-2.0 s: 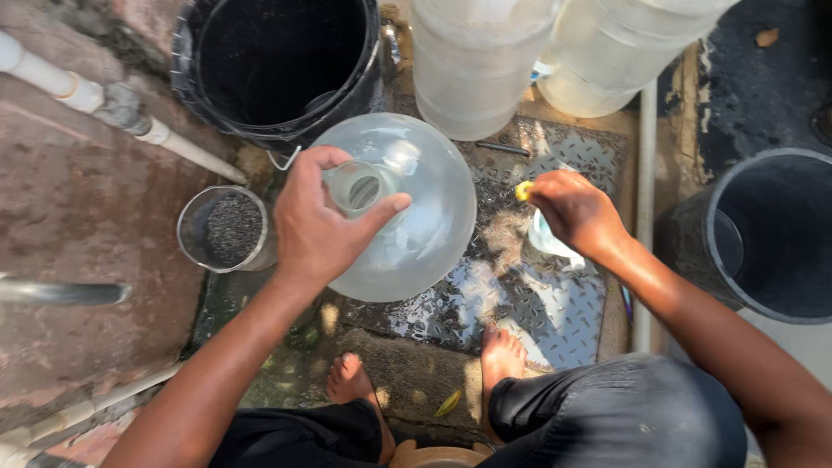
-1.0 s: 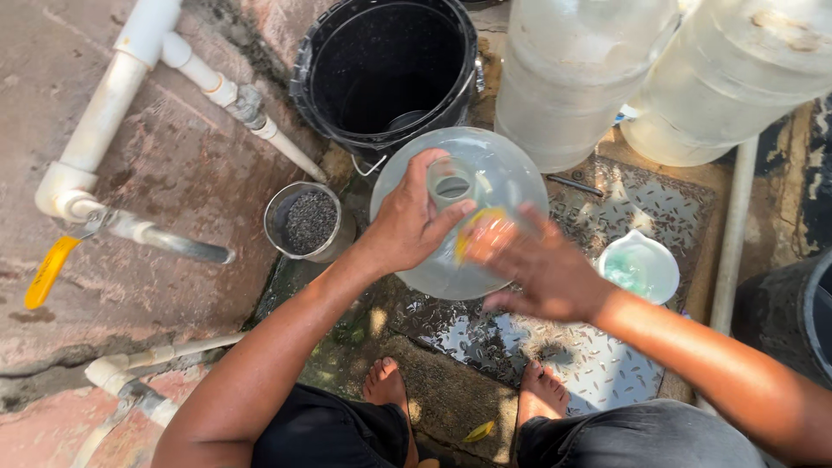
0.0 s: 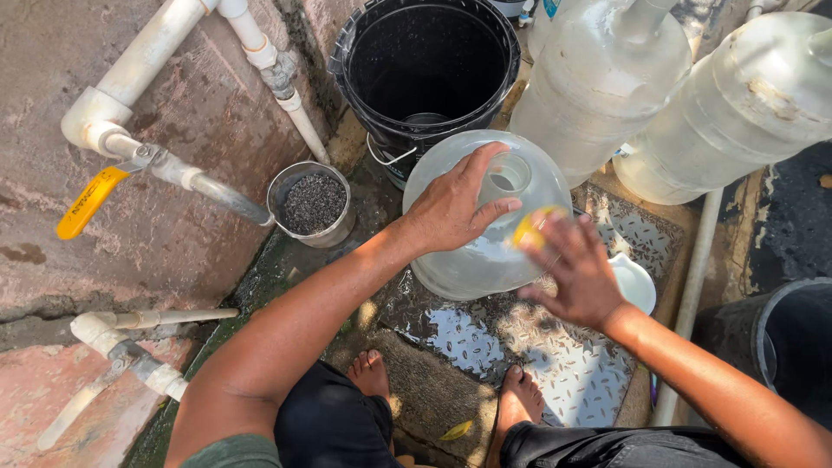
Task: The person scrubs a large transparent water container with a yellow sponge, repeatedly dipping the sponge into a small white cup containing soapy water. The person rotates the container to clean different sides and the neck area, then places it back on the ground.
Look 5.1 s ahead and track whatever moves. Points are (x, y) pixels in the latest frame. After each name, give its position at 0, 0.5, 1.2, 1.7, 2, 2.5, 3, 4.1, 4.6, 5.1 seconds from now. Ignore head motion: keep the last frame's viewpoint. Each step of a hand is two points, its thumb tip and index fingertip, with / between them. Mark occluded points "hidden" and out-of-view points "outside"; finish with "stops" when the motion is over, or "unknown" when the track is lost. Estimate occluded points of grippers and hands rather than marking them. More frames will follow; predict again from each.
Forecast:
large transparent water jug: (486, 217) (488, 216) (502, 211) (505, 213) (507, 200) (505, 202) (502, 215) (489, 221) (493, 228) (496, 230)
yellow sponge: (537, 227) (516, 260) (490, 256) (527, 270) (607, 276) (597, 256) (537, 195) hidden hidden (506, 198)
left hand: (516, 205)/(499, 144) (524, 202)/(525, 136) (530, 200)/(527, 140) (539, 201)/(506, 150) (520, 199)/(507, 140) (511, 198)/(501, 139) (513, 203)/(505, 138) (480, 215)/(486, 146) (486, 229)/(485, 156) (495, 234)/(490, 164)
right hand: (517, 309)/(523, 246) (522, 321)/(516, 262) (504, 318)/(491, 260) (542, 301)/(517, 286) (614, 291)/(611, 279) (593, 266)/(595, 265) (510, 277)/(514, 207) (464, 233)/(505, 200) (485, 240)/(508, 197) (499, 246)/(510, 203)

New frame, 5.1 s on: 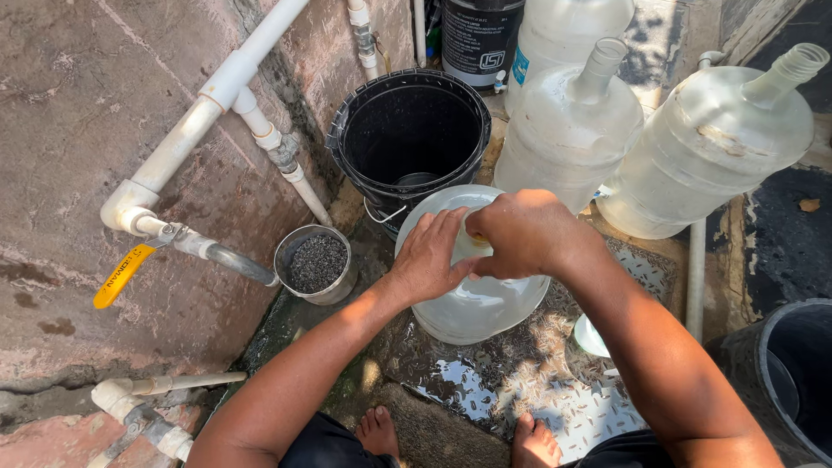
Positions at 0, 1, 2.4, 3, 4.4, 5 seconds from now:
large transparent water jug: (473, 265) (481, 284) (470, 269) stops
yellow sponge: (477, 237) hidden (598, 256) (587, 306) (529, 249) (478, 306)
left hand: (474, 269)/(462, 208) (479, 294)/(491, 220) (464, 274)/(472, 221) (463, 276)/(475, 221) (487, 272)/(475, 216) (491, 269)/(479, 215)
right hand: (475, 278)/(482, 240) (506, 293)/(497, 269) (606, 266)/(600, 255) (592, 299)/(591, 295) (518, 274)/(513, 255) (498, 334)/(488, 281)

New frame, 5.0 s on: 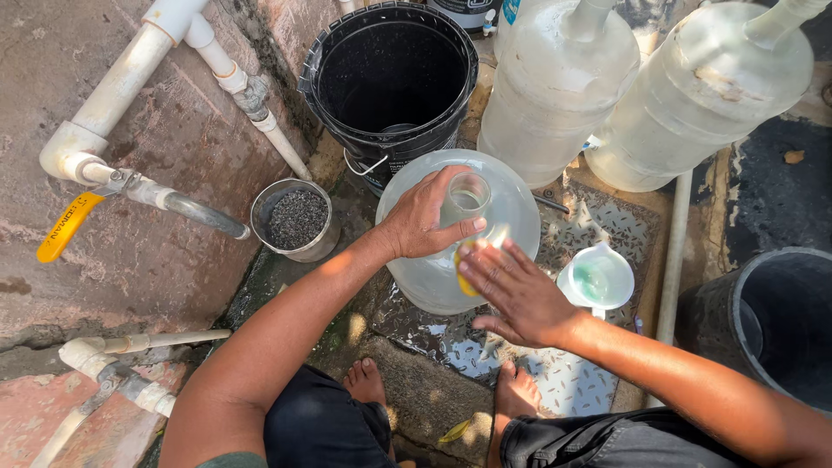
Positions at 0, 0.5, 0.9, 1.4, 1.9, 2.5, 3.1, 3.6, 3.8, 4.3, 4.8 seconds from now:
large transparent water jug: (458, 233) (464, 241) (431, 267) (422, 262) (421, 271) (456, 259) (427, 275) (417, 284) (418, 284) (467, 278) (466, 269)
yellow sponge: (468, 266) (515, 200) (495, 242) (464, 210) (474, 233) (478, 242) (503, 261) (472, 248) (458, 242) (524, 221) (546, 239)
left hand: (483, 227)/(472, 170) (508, 230)/(498, 195) (395, 268)/(401, 232) (363, 259)/(366, 213) (354, 268)/(359, 218) (463, 223)/(452, 181) (368, 275)/(381, 235) (361, 291)/(386, 224) (362, 293)/(388, 222) (485, 271)/(482, 213) (448, 284)/(469, 246)
right hand: (488, 296)/(479, 240) (526, 229)/(516, 194) (511, 260)/(502, 227) (492, 233)/(476, 212) (496, 240)/(482, 225) (484, 264)/(497, 220) (517, 264)/(505, 249) (503, 258)/(487, 244) (497, 279)/(487, 235) (525, 254)/(522, 225) (552, 261)/(544, 234)

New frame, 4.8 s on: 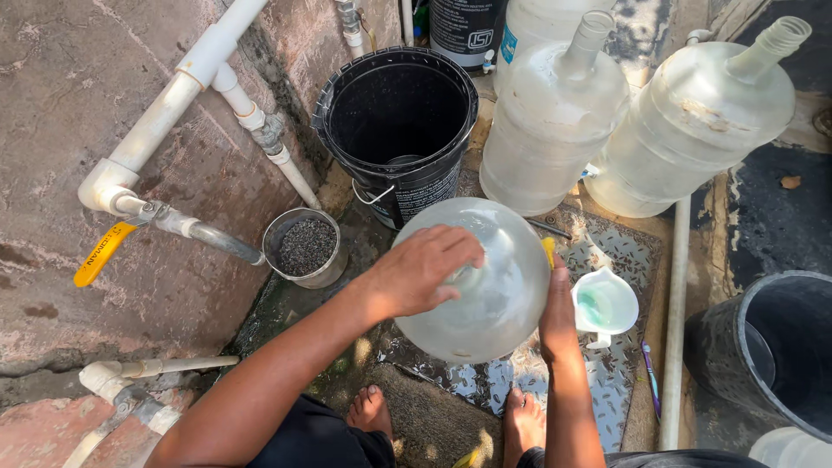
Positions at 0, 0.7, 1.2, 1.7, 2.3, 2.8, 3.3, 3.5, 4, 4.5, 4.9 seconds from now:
large transparent water jug: (471, 281) (429, 272) (428, 279) (484, 272) (459, 273) (424, 275) (458, 264) (467, 281) (462, 288) (486, 287) (476, 275)
yellow sponge: (549, 251) (518, 265) (512, 267) (510, 272) (547, 258) (506, 263) (546, 291) (553, 294) (570, 263) (594, 302) (588, 274)
left hand: (455, 296)/(473, 259) (393, 275)/(389, 225) (398, 284)/(399, 235) (507, 267)/(500, 208) (455, 265)/(453, 232) (394, 261)/(378, 241) (430, 225)/(407, 205) (410, 250)/(377, 237) (344, 290)/(338, 299) (451, 274)/(428, 258) (439, 266)/(416, 254)
right hand: (555, 272)/(547, 246) (518, 272)/(509, 250) (529, 274)/(518, 255) (507, 290)/(516, 267) (556, 278)/(539, 256) (515, 285)/(512, 263) (550, 296)/(540, 292) (554, 296)/(546, 293) (576, 263)/(575, 263) (596, 304)/(600, 301) (590, 270)/(591, 270)

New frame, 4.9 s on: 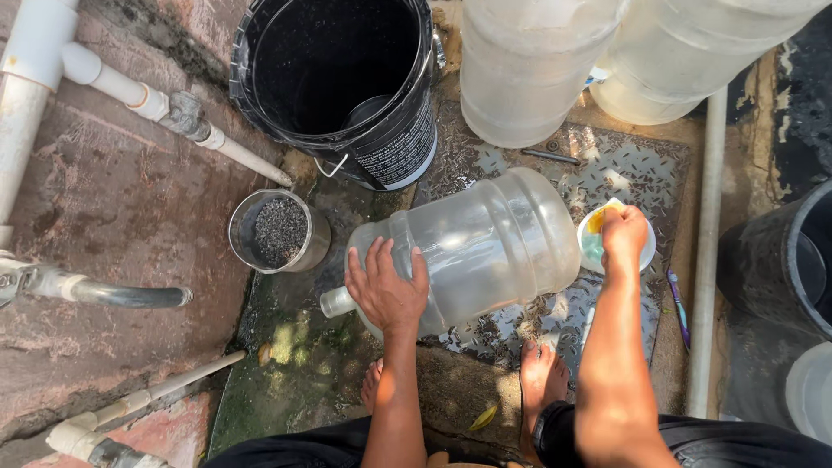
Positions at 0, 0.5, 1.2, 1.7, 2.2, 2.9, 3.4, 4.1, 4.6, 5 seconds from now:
large transparent water jug: (462, 254) (462, 250) (449, 250) (451, 260) (434, 260) (424, 266) (439, 262) (438, 258) (439, 239) (440, 239)
yellow sponge: (602, 218) (504, 197) (395, 237) (399, 236) (473, 216) (469, 228) (416, 226) (409, 226) (423, 205) (422, 207)
left hand: (416, 251)/(388, 239) (397, 257)/(389, 241) (389, 257)/(372, 237) (443, 258)/(424, 230) (508, 256)/(470, 216) (492, 270)/(472, 233) (470, 255)/(437, 225) (443, 255)/(425, 230) (456, 237)/(433, 205) (456, 240)/(432, 208)
right hand: (604, 213)/(605, 212) (476, 228)/(488, 205) (414, 260)/(424, 229) (533, 201)/(565, 205) (524, 290)/(546, 265) (499, 212)/(533, 211) (530, 235)/(556, 221) (522, 203)/(533, 209) (556, 225)/(556, 212) (553, 230)/(554, 212)

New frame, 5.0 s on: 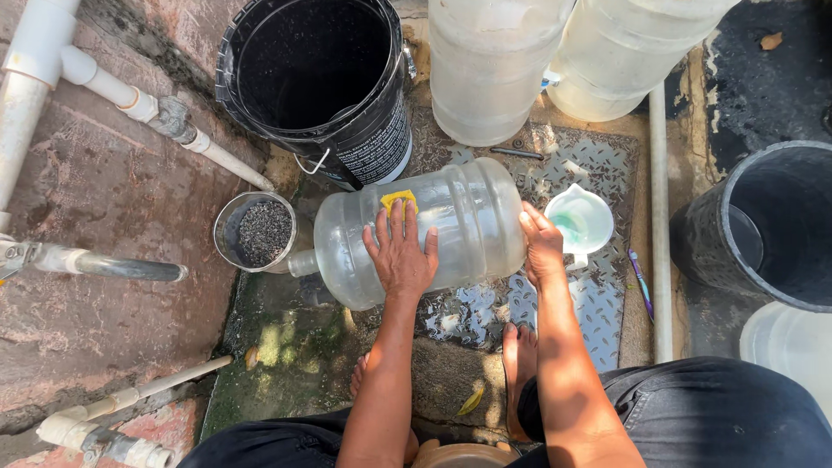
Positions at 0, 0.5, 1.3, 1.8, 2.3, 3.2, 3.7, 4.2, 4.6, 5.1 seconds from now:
large transparent water jug: (417, 234) (418, 232) (420, 243) (421, 246) (433, 245) (422, 233) (426, 236) (432, 235) (418, 211) (424, 205)
yellow sponge: (398, 203) (399, 202) (334, 223) (361, 220) (472, 221) (448, 225) (456, 211) (465, 197) (472, 185) (473, 169)
left hand: (432, 231)/(408, 204) (433, 232)/(409, 205) (386, 222)/(356, 213) (395, 227)/(367, 216) (488, 254)/(471, 217) (438, 247)/(410, 220) (448, 258)/(413, 235) (460, 269)/(426, 249) (442, 270)/(421, 254) (376, 241)/(359, 234)
right hand: (521, 220)/(521, 205) (521, 222)/(522, 204) (510, 220)/(522, 212) (515, 230)/(526, 222) (528, 263)/(534, 248) (456, 245)/(459, 214) (441, 206)/(467, 173) (471, 199)/(489, 169) (455, 210)/(462, 179) (451, 205)/(463, 168)

